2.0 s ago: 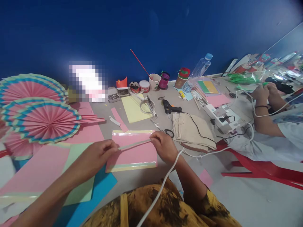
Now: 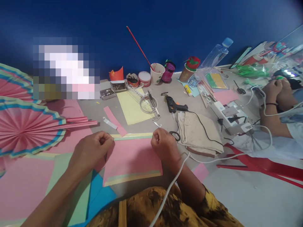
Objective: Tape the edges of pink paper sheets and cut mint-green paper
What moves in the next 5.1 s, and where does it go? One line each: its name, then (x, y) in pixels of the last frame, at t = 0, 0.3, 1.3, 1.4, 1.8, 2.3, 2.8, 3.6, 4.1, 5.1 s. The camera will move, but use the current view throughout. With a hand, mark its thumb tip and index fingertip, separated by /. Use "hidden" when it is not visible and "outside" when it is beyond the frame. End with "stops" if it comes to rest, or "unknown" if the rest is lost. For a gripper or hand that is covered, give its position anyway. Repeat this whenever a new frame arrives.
pink paper sheet with yellow and green borders: (133, 159) (133, 159) (133, 159) (133, 159) (133, 159) (133, 159) (132, 152) (135, 161) (134, 166) (117, 154)
narrow mint-green paper strip: (133, 138) (133, 138) (133, 137) (133, 138) (133, 137) (131, 136) (130, 135) (132, 143) (133, 148) (112, 130)
left hand: (112, 140)/(107, 146) (112, 140)/(107, 146) (110, 140)/(107, 146) (110, 140)/(108, 146) (111, 141)/(108, 145) (107, 141)/(104, 140) (105, 140)/(109, 137) (112, 148)/(112, 154) (112, 151)/(106, 154) (78, 140)/(81, 132)
right hand: (158, 139)/(155, 140) (158, 139)/(155, 140) (158, 139)/(155, 140) (158, 138)/(155, 140) (157, 138)/(154, 136) (162, 135)/(159, 133) (147, 145)/(146, 139) (151, 150)/(146, 149) (155, 152)/(149, 153) (131, 144)/(128, 134)

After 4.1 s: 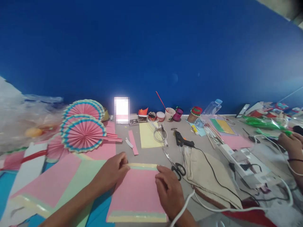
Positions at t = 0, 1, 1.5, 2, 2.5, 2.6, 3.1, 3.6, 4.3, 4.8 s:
pink paper sheet with yellow and green borders: (139, 190) (129, 167) (144, 153) (135, 151) (135, 149) (136, 148) (147, 140) (146, 144) stops
narrow mint-green paper strip: (143, 168) (134, 146) (148, 136) (137, 135) (137, 133) (138, 132) (151, 126) (149, 129) stops
mint-green paper sheet: (83, 186) (83, 186) (83, 186) (83, 186) (83, 186) (83, 186) (83, 186) (85, 193) (79, 196) (84, 195)
left hand: (127, 166)/(121, 167) (116, 145)/(115, 143) (110, 140)/(116, 144) (124, 150)/(122, 154) (121, 147)/(116, 155) (120, 145)/(116, 155) (66, 171)/(64, 168) (78, 197)/(69, 195) (86, 175)/(78, 177) (92, 166)/(85, 171)
right hand: (161, 180)/(155, 180) (145, 158)/(143, 154) (157, 146)/(155, 147) (151, 151)/(149, 152) (151, 147)/(153, 154) (153, 146)/(154, 152) (161, 145)/(160, 145) (159, 147)/(159, 146) stops

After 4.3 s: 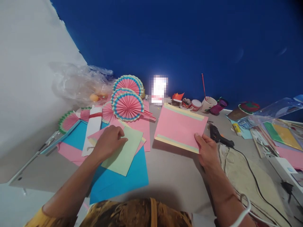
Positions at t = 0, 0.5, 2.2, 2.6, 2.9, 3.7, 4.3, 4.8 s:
pink paper sheet with yellow and green borders: (180, 127) (181, 127) (168, 130) (164, 127) (164, 134) (164, 144) (200, 131) (189, 127)
narrow mint-green paper strip: (184, 113) (184, 112) (170, 113) (176, 116) (178, 128) (177, 142) hidden hidden
mint-green paper sheet: (124, 151) (130, 151) (161, 177) (161, 177) (161, 177) (161, 177) (169, 174) (91, 109)
pink paper sheet with yellow and green borders: (102, 136) (102, 136) (119, 149) (111, 144) stops
left hand: (127, 138)/(122, 137) (133, 132)/(128, 134) (117, 138)/(112, 139) unknown
right hand: (195, 133)/(192, 133) (195, 133)/(193, 132) (185, 137)/(184, 133) (175, 143)/(174, 137) (167, 153)/(165, 140) (190, 160)/(185, 161) (219, 143)/(219, 144) (214, 139)/(218, 137)

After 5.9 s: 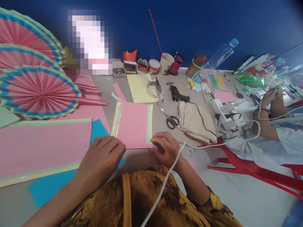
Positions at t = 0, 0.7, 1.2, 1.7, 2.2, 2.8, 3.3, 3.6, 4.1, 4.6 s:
pink paper sheet with yellow and green borders: (133, 125) (134, 123) (133, 121) (134, 121) (134, 119) stops
narrow mint-green paper strip: (148, 124) (149, 122) (148, 120) (149, 120) stops
left hand: (117, 150)/(122, 153) (117, 144)/(119, 148) (119, 142)/(119, 145) (113, 141)/(113, 148) (113, 137)/(111, 145) (114, 137)/(111, 143) (110, 135)/(106, 142) (122, 145)/(127, 141) (134, 153)/(140, 141) (127, 159)/(128, 142)
right hand: (151, 147)/(150, 142) (154, 142)/(153, 149) (153, 140)/(155, 144) (153, 139)/(155, 144) (151, 137)/(154, 141) (151, 137)/(153, 138) (154, 137)/(155, 135) (157, 135)/(157, 137) (147, 152)/(142, 145) (149, 149)/(143, 146)

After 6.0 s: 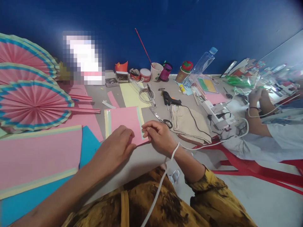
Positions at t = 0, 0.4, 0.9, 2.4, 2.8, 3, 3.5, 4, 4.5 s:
pink paper sheet with yellow and green borders: (125, 124) (129, 125) (129, 127) (130, 127) (129, 127) (129, 127) (128, 127) (130, 128) (130, 130)
narrow mint-green paper strip: (139, 119) (144, 117) (145, 117) (146, 116) (146, 116) (145, 116) (145, 116) (146, 117) (145, 119)
left hand: (134, 143)/(132, 142) (137, 146)/(135, 146) (139, 146)/(138, 151) (142, 147)/(140, 154) (146, 148)/(145, 150) (144, 145)/(145, 151) (147, 148)/(145, 156) (136, 151)/(136, 154) (118, 154)/(123, 154)
right hand: (147, 127)/(142, 128) (143, 132)/(139, 133) (143, 132)/(139, 134) (142, 133)/(138, 133) (143, 133)/(138, 133) (142, 133)/(137, 133) (142, 134)/(137, 132) (142, 134)/(137, 133) (142, 133)/(138, 134)

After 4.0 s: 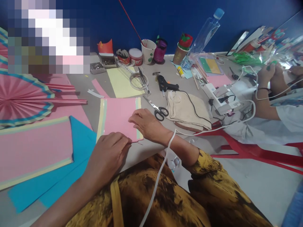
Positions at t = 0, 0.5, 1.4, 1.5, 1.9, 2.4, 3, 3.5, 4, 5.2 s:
pink paper sheet with yellow and green borders: (120, 119) (120, 121) (101, 133) (98, 134) (105, 130) (108, 142) (103, 136) (95, 136) (44, 103) (110, 128)
left hand: (128, 143)/(129, 145) (109, 147)/(115, 147) (51, 136)/(66, 137) (51, 128)/(67, 127) (73, 109)/(77, 112) (63, 113)/(70, 121) (74, 119)/(75, 129) (73, 121)/(73, 132) outside (97, 157)/(104, 155)
right hand: (135, 125)/(129, 125) (134, 124)/(130, 126) (64, 120)/(67, 113) (68, 111)/(83, 114) (84, 108)/(97, 112) (86, 111)/(96, 118) (92, 106)/(98, 116) (88, 100)/(96, 107) (107, 89)/(98, 97) (135, 140)/(137, 143)

